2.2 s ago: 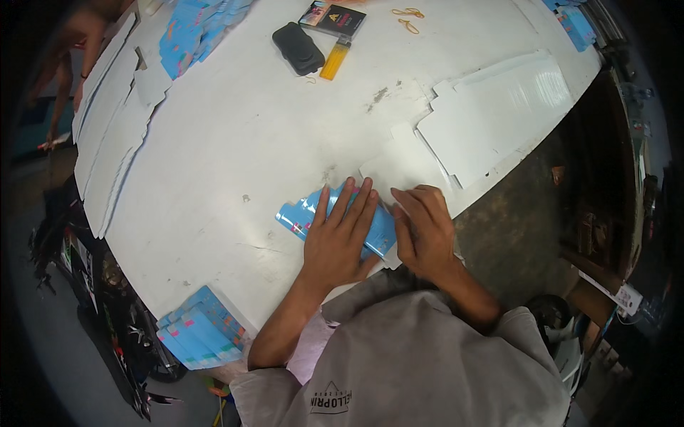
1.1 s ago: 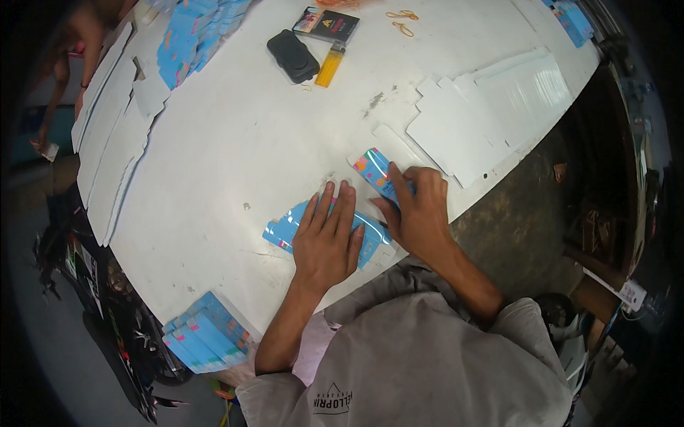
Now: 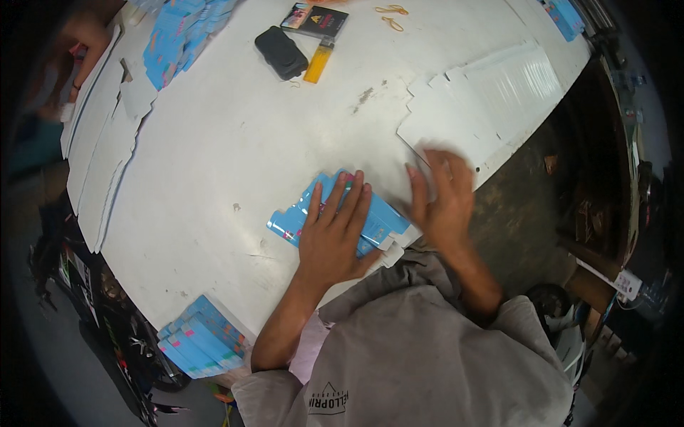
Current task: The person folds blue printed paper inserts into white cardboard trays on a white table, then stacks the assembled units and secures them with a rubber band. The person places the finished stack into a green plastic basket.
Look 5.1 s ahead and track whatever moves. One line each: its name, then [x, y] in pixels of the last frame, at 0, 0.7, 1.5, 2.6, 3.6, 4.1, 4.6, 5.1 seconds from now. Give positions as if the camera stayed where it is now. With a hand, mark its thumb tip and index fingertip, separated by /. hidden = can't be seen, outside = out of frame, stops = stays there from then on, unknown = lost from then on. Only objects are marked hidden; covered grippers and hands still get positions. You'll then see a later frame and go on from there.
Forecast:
fanned stack of folded blue cartons: [340, 222] [334, 224] [330, 226] [325, 229] [320, 228] [328, 222] [323, 213] [326, 213]
blue and white carton blank: [440, 133] [435, 140] [395, 176] [388, 170] hidden hidden hidden hidden
blue and white carton blank: hidden hidden hidden [472, 118] [397, 165] hidden hidden hidden
blue and white carton blank: hidden hidden hidden hidden [473, 116] [469, 118] [371, 192] hidden
blue and white carton blank: hidden hidden hidden hidden hidden hidden [473, 115] [426, 152]
left hand: [377, 234]/[369, 189] [378, 222]/[373, 188] [378, 239]/[367, 194] [367, 227]/[368, 190] [363, 220]/[368, 187] [386, 226]/[380, 180] [377, 218]/[384, 176] [383, 208]/[389, 177]
right hand: [416, 172]/[426, 146] [423, 179]/[423, 151] [383, 215]/[395, 183] [390, 183]/[398, 151] [403, 185]/[401, 157] [460, 137]/[465, 114] [398, 191]/[397, 179] [425, 166]/[417, 142]

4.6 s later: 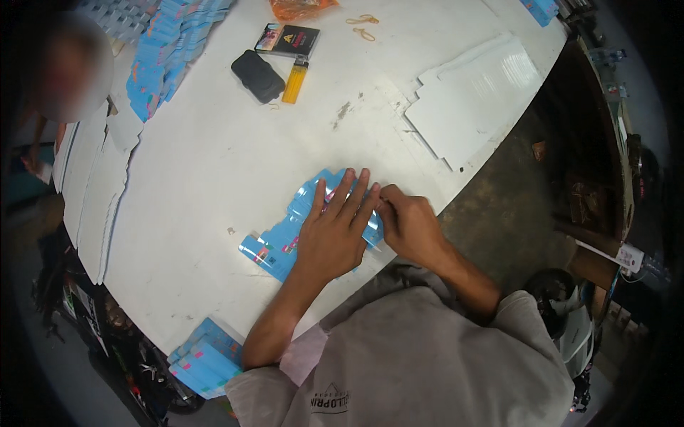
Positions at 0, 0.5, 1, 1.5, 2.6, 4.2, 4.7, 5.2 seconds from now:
fanned stack of folded blue cartons: [314, 230] [317, 230] [317, 223] [320, 231] [328, 232] [325, 236] [331, 228] [331, 228]
blue and white carton blank: [451, 117] [408, 159] [369, 188] hidden hidden hidden hidden hidden
blue and white carton blank: hidden hidden [453, 118] [405, 161] hidden hidden hidden hidden
blue and white carton blank: hidden hidden hidden hidden hidden [392, 168] [382, 188] hidden
left hand: [368, 229]/[370, 188] [372, 219]/[374, 188] [368, 223]/[371, 182] [374, 218]/[382, 178] [394, 230]/[393, 195] [380, 224]/[380, 178] [382, 224]/[394, 184] [387, 227]/[388, 184]
right hand: [385, 201]/[383, 189] [409, 173]/[398, 151] [390, 200]/[387, 176] [408, 173]/[414, 147] [372, 184]/[370, 147] [398, 197]/[395, 167] [405, 204]/[396, 188] [438, 138]/[445, 119]

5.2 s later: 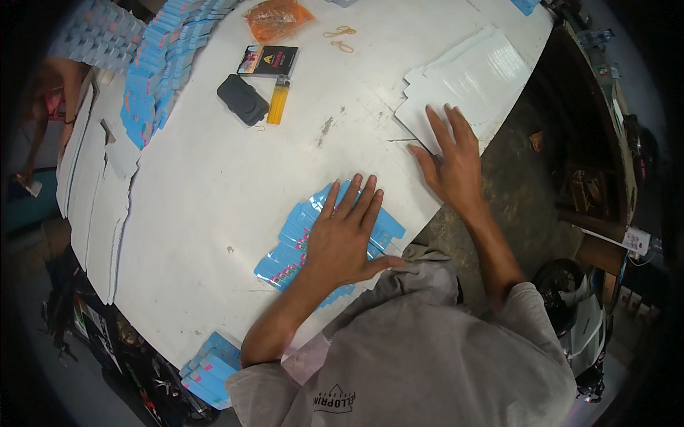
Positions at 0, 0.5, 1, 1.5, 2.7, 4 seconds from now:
fanned stack of folded blue cartons: [326, 239] [325, 236] [324, 240] [326, 242] [333, 241] [311, 246]
blue and white carton blank: [440, 117] [372, 208] hidden hidden hidden hidden
blue and white carton blank: hidden [443, 115] [387, 169] hidden hidden hidden
blue and white carton blank: hidden hidden [448, 112] [402, 158] hidden hidden
left hand: [381, 234]/[378, 192] [378, 235]/[381, 193] [378, 233]/[386, 191] [382, 235]/[383, 197] [389, 242]/[384, 194] [363, 229]/[346, 185]
right hand: [425, 143]/[430, 122] [402, 200]/[395, 186] [399, 185]/[397, 164] [414, 170]/[406, 144] [423, 153]/[434, 127] [359, 197]/[366, 155]

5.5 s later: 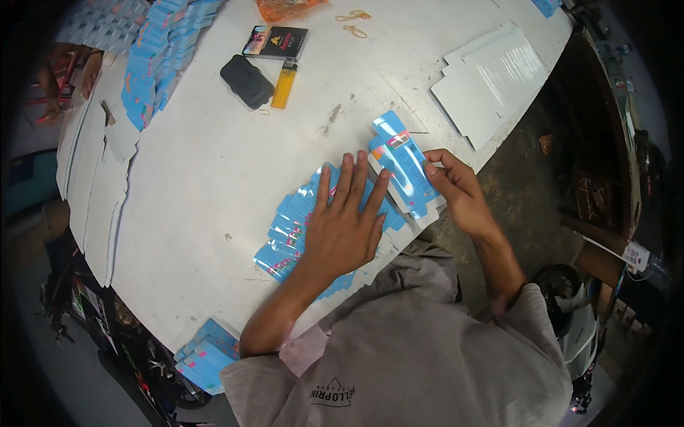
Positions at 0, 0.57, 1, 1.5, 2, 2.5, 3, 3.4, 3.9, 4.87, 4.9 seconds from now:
blue and white carton blank: [406, 169] [402, 171] [391, 176] [393, 175] [407, 165] [408, 166] hidden hidden hidden hidden hidden
blue and white carton blank: [476, 98] [476, 98] [476, 98] [476, 98] [476, 98] [476, 98] [423, 141] [423, 138] hidden hidden hidden
blue and white carton blank: hidden hidden hidden hidden hidden hidden hidden hidden [422, 142] [410, 164] [408, 165]
right hand: [425, 164]/[413, 162] [431, 168]/[414, 170] [411, 176]/[403, 165] [384, 170]/[393, 132] [426, 144]/[425, 110] [402, 189]/[410, 162] [425, 150]/[425, 132] [406, 172]/[421, 143] [412, 168]/[419, 138] [408, 178]/[419, 147] [406, 181]/[418, 147]

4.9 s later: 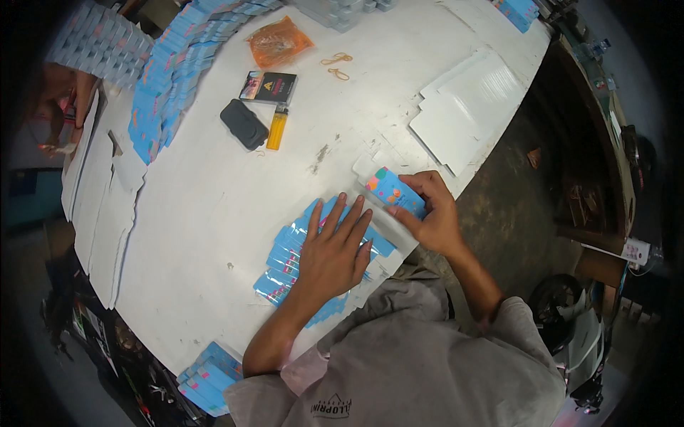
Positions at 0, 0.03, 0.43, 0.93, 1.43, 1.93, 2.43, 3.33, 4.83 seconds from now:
blue and white carton blank: [393, 194] [392, 196] [389, 196] [376, 222] [368, 232] hidden hidden hidden hidden
blue and white carton blank: [451, 126] [451, 126] [451, 126] [451, 126] [451, 126] [419, 204] [388, 188] hidden hidden
blue and white carton blank: hidden hidden hidden hidden hidden hidden [452, 122] [380, 192] hidden
left hand: [367, 243]/[366, 214] [367, 243]/[367, 214] [366, 243]/[367, 213] [364, 246]/[366, 203] [359, 251]/[368, 208] [370, 257]/[365, 209] [367, 241]/[366, 215] [366, 239]/[364, 213] [368, 254]/[370, 214]
right hand: [392, 208]/[401, 178] [391, 211]/[400, 179] [394, 212]/[396, 183] [382, 220]/[379, 225] [372, 232]/[380, 239] [403, 209]/[408, 191] [392, 204]/[394, 179] [387, 221]/[379, 194] [393, 216]/[389, 203]

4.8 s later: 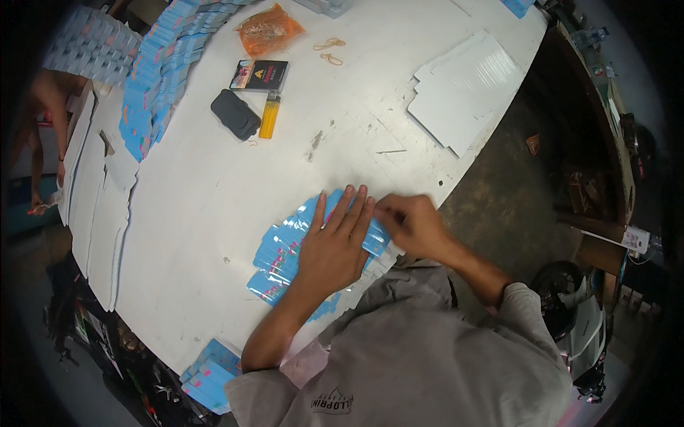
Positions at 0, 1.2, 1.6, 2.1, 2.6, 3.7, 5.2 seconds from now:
blue and white carton blank: [451, 107] [385, 185] hidden hidden hidden hidden hidden
blue and white carton blank: hidden [453, 104] [411, 147] hidden hidden hidden hidden
blue and white carton blank: hidden hidden [457, 101] [455, 101] [372, 218] hidden hidden
right hand: [392, 202]/[388, 189] [397, 195]/[390, 174] [426, 151]/[425, 127] [440, 137]/[440, 112] [392, 208]/[385, 199] [386, 218]/[384, 208] [396, 182]/[396, 168]

